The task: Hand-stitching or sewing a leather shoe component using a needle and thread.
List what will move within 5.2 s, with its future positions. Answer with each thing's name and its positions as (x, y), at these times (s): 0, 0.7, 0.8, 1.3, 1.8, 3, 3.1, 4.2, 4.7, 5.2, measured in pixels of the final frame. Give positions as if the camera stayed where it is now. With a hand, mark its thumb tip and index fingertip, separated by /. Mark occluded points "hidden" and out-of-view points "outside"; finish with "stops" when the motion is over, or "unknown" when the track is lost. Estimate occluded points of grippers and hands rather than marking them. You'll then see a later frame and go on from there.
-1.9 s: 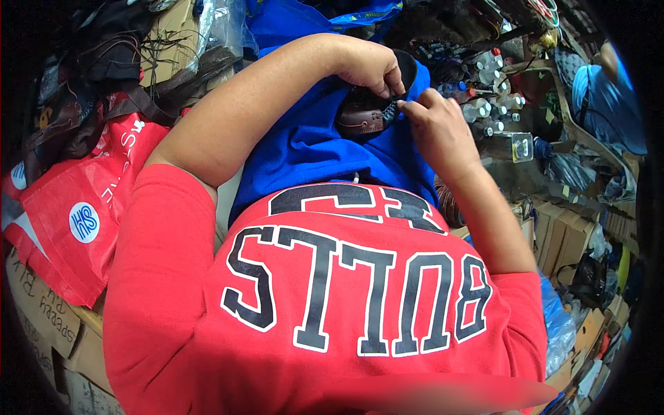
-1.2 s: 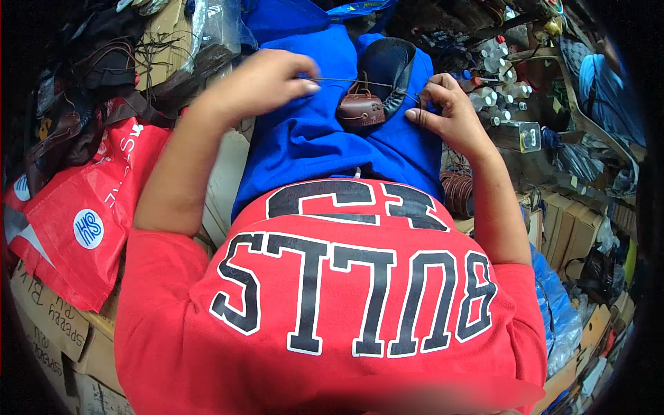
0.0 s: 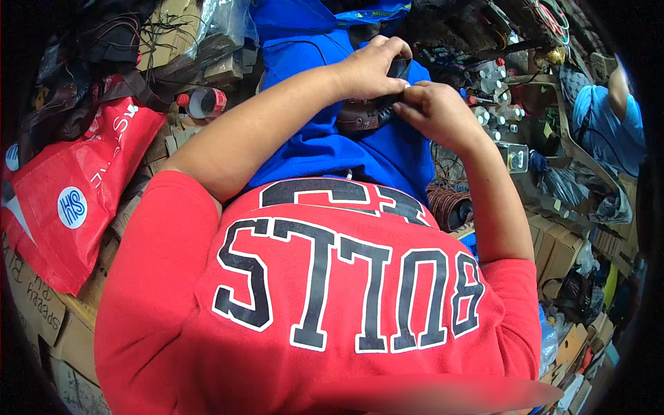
dark stitching thread with needles: (403, 95) (402, 96) (400, 96) (399, 97) (398, 96) (374, 90) (374, 90) (391, 94) stops
left hand: (401, 86)/(408, 57) (394, 80)/(403, 68) (391, 81)/(402, 74) (391, 83)/(408, 79) (385, 80)/(404, 71) (323, 77)/(333, 74) (329, 83)/(339, 80) (368, 89)/(377, 87) (366, 87)/(375, 86) (385, 89)/(377, 83)
right hand: (402, 110)/(412, 107) (419, 113)/(409, 97) (418, 112)/(410, 95) (415, 108)/(408, 95) (406, 102)/(403, 90) (408, 123)/(398, 99) (410, 122)/(399, 100) (420, 108)/(400, 92) (411, 108)/(401, 91) (413, 107)/(401, 91)

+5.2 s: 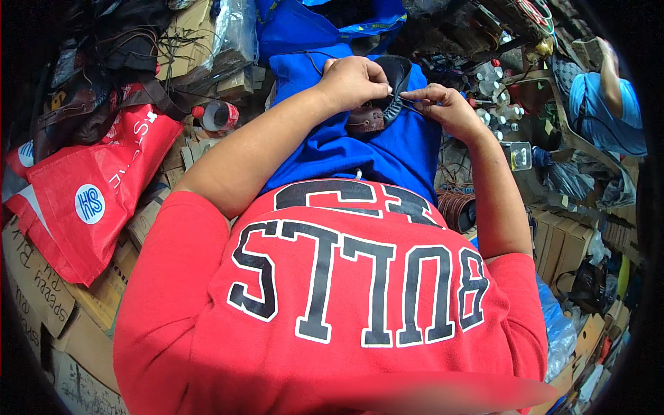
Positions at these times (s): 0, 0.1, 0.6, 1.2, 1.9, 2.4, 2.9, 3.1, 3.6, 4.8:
dark stitching thread with needles: (397, 98) (396, 97) (393, 97) (396, 99) (415, 103) (416, 106) (416, 122) (419, 123) (396, 96) (392, 90)
left hand: (389, 94)/(381, 90) (382, 95)/(378, 89) (371, 96)/(375, 87) (383, 98)/(383, 92) (380, 94)/(383, 91) (401, 99)/(380, 91) (403, 111)/(380, 96) (407, 100)/(381, 93) (358, 89)/(360, 89) (120, 0)/outside
right hand: (416, 109)/(403, 95) (419, 107)/(404, 94) (410, 109)/(403, 96) (401, 103)/(404, 101) (449, 102)/(450, 102) (437, 129)/(436, 128) (429, 126)/(433, 119) (453, 89)/(458, 84) (424, 103)/(420, 102) (550, 202)/(553, 192)

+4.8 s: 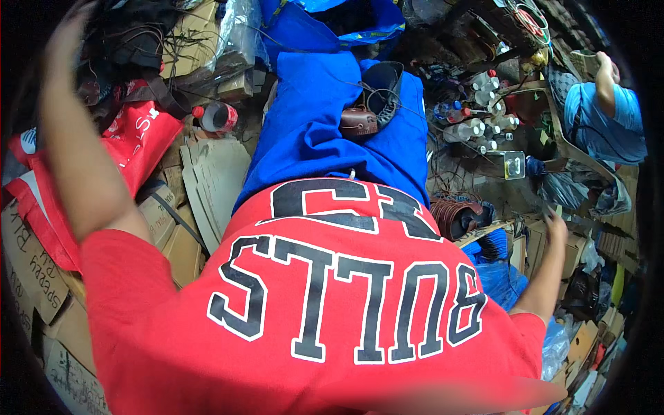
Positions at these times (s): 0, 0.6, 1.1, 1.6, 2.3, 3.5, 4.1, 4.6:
dark stitching thread with needles: (386, 96) (379, 99) (404, 99) (398, 106) (389, 103) (390, 106) (404, 102) (414, 125)
left hand: outside (262, 59)/(246, 73) (386, 92)/(397, 65) (388, 103)/(390, 95) (375, 103)/(395, 94) (324, 26)/(309, 50) (400, 97)/(398, 70) (400, 95)/(400, 80)
right hand: (543, 210)/(546, 200) (462, 125)/(463, 132) (424, 104)/(419, 98) (408, 112)/(404, 105) (407, 107)/(400, 106) (469, 108)/(463, 129) (410, 114)/(414, 110) (431, 125)/(434, 124)

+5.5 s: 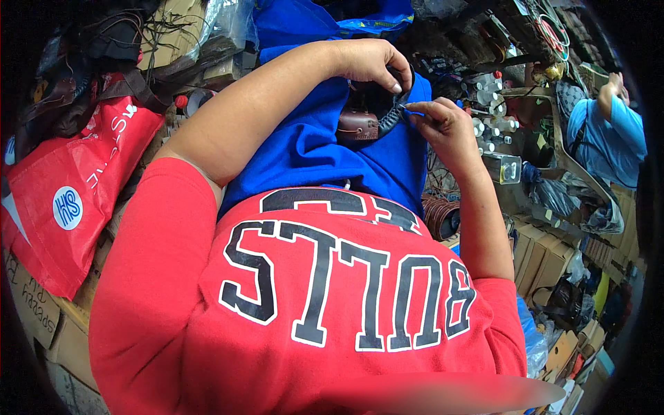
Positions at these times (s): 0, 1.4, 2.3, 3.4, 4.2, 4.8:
dark stitching thread with needles: (405, 108) (389, 100) (392, 103) (394, 103) (398, 104) (404, 104)
left hand: (396, 94)/(404, 90) (358, 79)/(381, 76) (363, 94)/(376, 92) (370, 98)/(378, 95) (377, 103)/(378, 90) (363, 95)/(362, 91)
right hand: (416, 120)/(411, 110) (410, 125)/(403, 109) (419, 111)/(405, 102) (412, 115)/(402, 103) (403, 112)/(400, 95) (414, 115)/(419, 111)

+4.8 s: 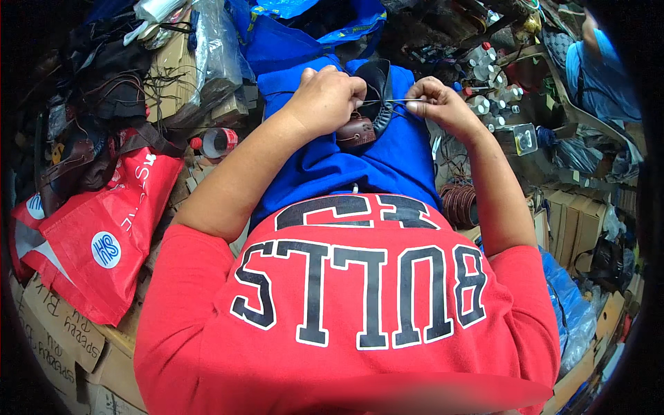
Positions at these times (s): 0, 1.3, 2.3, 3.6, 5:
brown and black leather shoe upper: (368, 109) (383, 113) (383, 113) (383, 113) (409, 124)
dark stitching thread with needles: (395, 101) (385, 104) (368, 79) (415, 119) (423, 117)
left hand: (355, 102)/(354, 98) (259, 69)/(262, 70) unknown
right hand: (408, 108)/(412, 104) (468, 77)/(463, 77) (557, 209)/(559, 205) (507, 187)/(504, 184) (440, 132)/(432, 127)

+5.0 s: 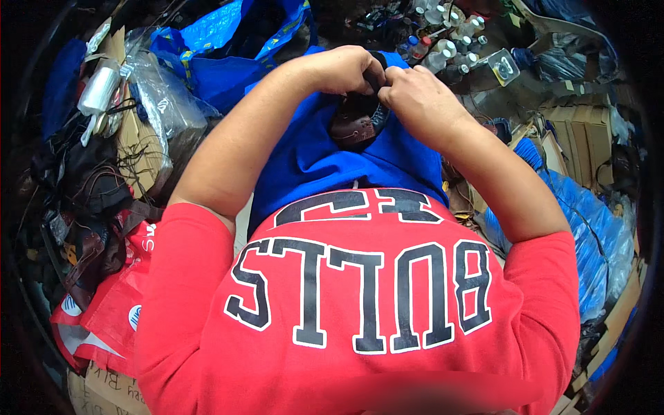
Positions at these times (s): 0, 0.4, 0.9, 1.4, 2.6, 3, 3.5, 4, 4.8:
dark stitching thread with needles: (380, 91) (393, 102) (382, 97) (390, 93) (387, 86) (391, 91) (394, 99) (400, 116) (390, 104)
left hand: (365, 98)/(379, 84) (346, 111)/(346, 89) (258, 26)/(268, 54) (229, 53)/(245, 70) (345, 143)/(350, 128) (353, 147)/(357, 134) (393, 93)/(392, 70) (382, 90)/(385, 75) (379, 90)/(393, 86)
right hand: (401, 100)/(392, 98) (418, 113)/(424, 128) (467, 59)/(467, 78) (481, 103)/(476, 106) (389, 89)/(398, 92) (393, 90)/(401, 93) (388, 115)/(407, 118) (418, 121)/(414, 114) (401, 111)/(398, 101)

